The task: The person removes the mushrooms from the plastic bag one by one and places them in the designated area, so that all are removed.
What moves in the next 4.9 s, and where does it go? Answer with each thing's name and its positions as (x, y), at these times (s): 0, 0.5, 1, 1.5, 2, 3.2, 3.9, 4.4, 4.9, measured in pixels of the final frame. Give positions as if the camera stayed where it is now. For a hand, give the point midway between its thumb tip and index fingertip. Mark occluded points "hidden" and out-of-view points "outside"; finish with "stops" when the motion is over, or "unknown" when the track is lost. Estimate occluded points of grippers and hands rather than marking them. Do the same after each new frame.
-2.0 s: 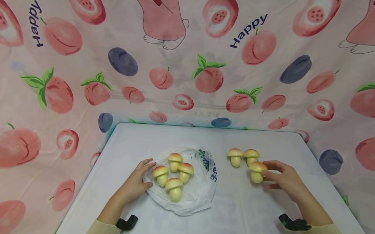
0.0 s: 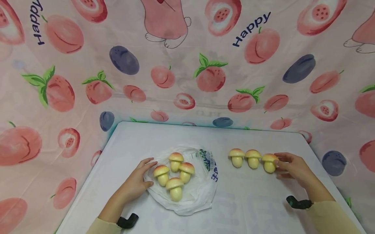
right hand: (275, 157) (274, 155) (274, 155) (277, 155) (282, 155) (273, 153) (257, 156) (245, 159) (232, 165)

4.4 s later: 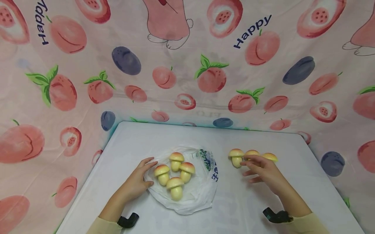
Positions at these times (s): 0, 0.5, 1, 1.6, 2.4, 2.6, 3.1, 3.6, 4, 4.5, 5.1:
right hand: (245, 159) (232, 165) (220, 165) (211, 165) (202, 166) (200, 166) (196, 167) (191, 166) (188, 165) (189, 166) (194, 165)

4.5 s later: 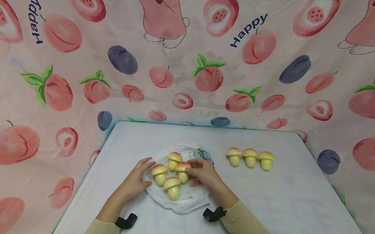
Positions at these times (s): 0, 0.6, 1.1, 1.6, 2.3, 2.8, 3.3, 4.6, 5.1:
yellow toy mushroom: (183, 172) (187, 171) (194, 170) (201, 169) (215, 171) (224, 172) (228, 174) (230, 171) (230, 170)
right hand: (186, 166) (192, 164) (199, 163) (206, 164) (218, 165) (228, 166) (230, 167) (235, 165) (236, 164)

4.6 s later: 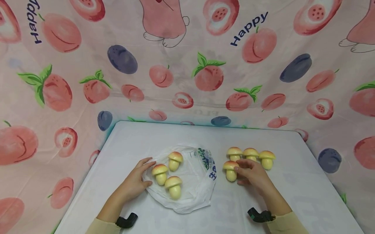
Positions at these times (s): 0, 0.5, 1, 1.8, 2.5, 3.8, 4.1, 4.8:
right hand: (236, 164) (236, 164) (237, 164) (241, 163) (238, 163) (216, 167) (205, 169) (189, 174)

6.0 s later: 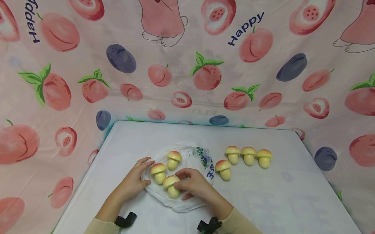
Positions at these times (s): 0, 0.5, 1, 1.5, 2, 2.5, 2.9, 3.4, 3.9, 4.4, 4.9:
yellow toy mushroom: (172, 186) (172, 186) (181, 180) (198, 173) (211, 170) (218, 168) (225, 167) (233, 167) (241, 170) stops
right hand: (175, 180) (174, 180) (183, 174) (200, 167) (215, 164) (222, 162) (228, 161) (237, 161) (245, 163) (247, 165) (247, 165)

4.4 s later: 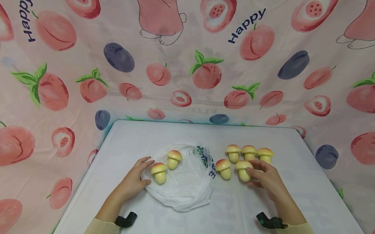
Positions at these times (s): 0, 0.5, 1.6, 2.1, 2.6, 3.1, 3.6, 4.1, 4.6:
right hand: (248, 164) (248, 164) (250, 164) (255, 164) (253, 160) (242, 159) (224, 159) (208, 162) (198, 161)

